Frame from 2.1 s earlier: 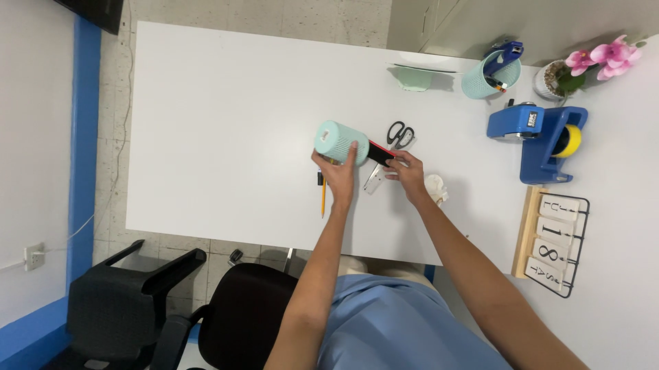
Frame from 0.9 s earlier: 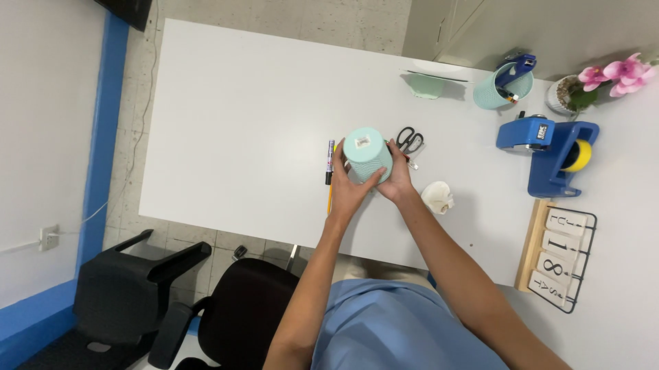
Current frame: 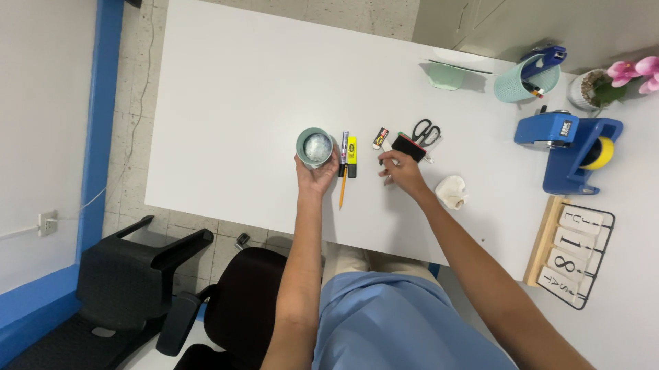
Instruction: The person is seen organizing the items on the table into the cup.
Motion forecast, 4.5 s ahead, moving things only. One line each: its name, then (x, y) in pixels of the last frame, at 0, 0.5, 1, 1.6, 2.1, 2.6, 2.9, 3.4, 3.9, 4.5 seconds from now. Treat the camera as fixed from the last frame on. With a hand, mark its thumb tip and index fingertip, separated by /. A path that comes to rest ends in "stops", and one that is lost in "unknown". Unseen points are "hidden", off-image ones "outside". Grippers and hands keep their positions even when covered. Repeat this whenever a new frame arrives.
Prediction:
mint green ribbed cup: (315, 148) (325, 137) stops
black-handled scissors: (423, 137) (423, 137) (423, 137) (431, 135) (448, 106) (331, 110) (327, 117) (331, 112) stops
left hand: (297, 150)/(322, 142) (343, 173)/(336, 172) (360, 171)/(353, 166) (353, 179)/(341, 174) (343, 154)/(306, 118) (345, 156)/(311, 127) (346, 150)/(313, 122) (347, 154)/(315, 123) stops
right hand: (384, 158)/(379, 160) (344, 150)/(361, 146) (352, 147)/(361, 135) (443, 129)/(452, 127) (470, 96)/(474, 89) (352, 97)/(349, 83) (343, 105)/(340, 95) (385, 98)/(378, 90) (400, 148)/(412, 139) (395, 142)/(412, 135)

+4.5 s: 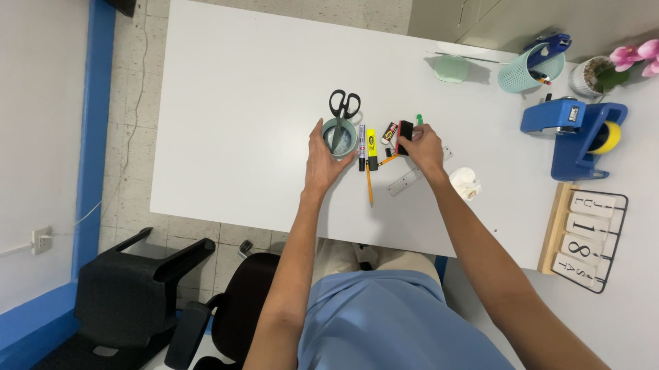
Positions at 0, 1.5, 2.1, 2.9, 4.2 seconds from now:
lilac marker with black cap: (361, 147) (361, 147) (361, 141) (343, 126) (346, 134)
green-capped pen: (420, 122) (424, 133) (424, 131) (424, 131) (365, 115)
left hand: (358, 155)/(319, 120) (345, 140)/(308, 123) (321, 140)/(315, 121) (326, 144)/(318, 128) (346, 143)/(321, 118)
right hand: (399, 139)/(416, 132) (423, 146)/(424, 141) (356, 144)/(366, 142) (336, 137)/(349, 131) (367, 130)/(369, 89)

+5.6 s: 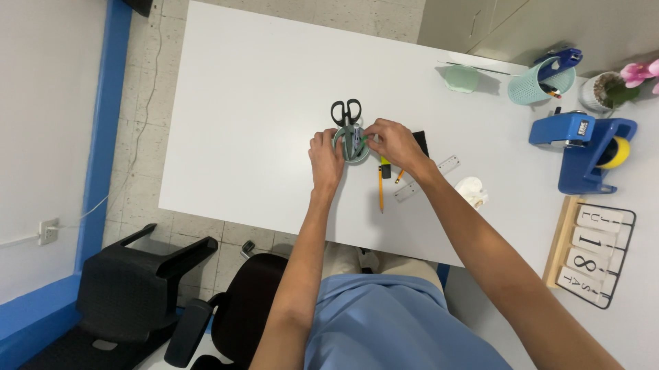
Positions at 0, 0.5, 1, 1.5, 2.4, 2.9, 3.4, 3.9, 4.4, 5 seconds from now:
green-capped pen: (362, 136) (351, 138) (350, 131) stops
yellow highlighter: (385, 164) (385, 164) (385, 164) (386, 154) (341, 137) stops
small eraser in dark printed sleeve: (399, 136) (399, 136) (399, 136) (399, 136) (399, 136) (399, 136) (399, 136) (399, 136) (400, 129) (350, 145)
left hand: (341, 140)/(337, 133) (354, 150)/(339, 130) (357, 150)/(341, 134) (347, 140)/(336, 128) (341, 134)/(338, 129) stops
right hand: (368, 144)/(365, 137) (361, 131)/(359, 123) (417, 122)/(412, 120) (381, 170)/(393, 170) (342, 153)/(355, 154) (378, 143)/(383, 146) (391, 144)/(392, 148) (405, 138)/(409, 129) (391, 136)/(402, 127) (351, 151)/(346, 142)

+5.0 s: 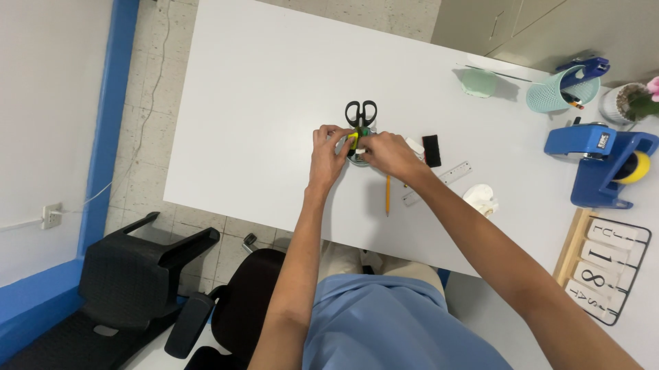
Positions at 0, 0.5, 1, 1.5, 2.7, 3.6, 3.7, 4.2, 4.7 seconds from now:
red and black whiteboard eraser: (431, 151) (431, 151) (431, 151) (431, 151) (431, 151) (429, 140) (416, 136) (402, 133) (371, 141)
small white eraser: (414, 145) (414, 145) (414, 145) (407, 141) (361, 150) stops
left hand: (352, 140)/(352, 131) (349, 138)/(350, 131) (348, 139)/(350, 130) (349, 136)/(344, 127) (351, 155)/(343, 134) (352, 153)/(341, 134) (352, 152)/(341, 134) (352, 152)/(341, 133) (342, 141)/(340, 131)
right hand: (362, 155)/(357, 145) (355, 151)/(358, 152) (364, 146)/(361, 145) (405, 151)/(411, 137) (366, 154)/(364, 149) (423, 150)/(437, 143) (427, 137)/(437, 132) (406, 148)/(412, 127) (375, 139)/(371, 126)

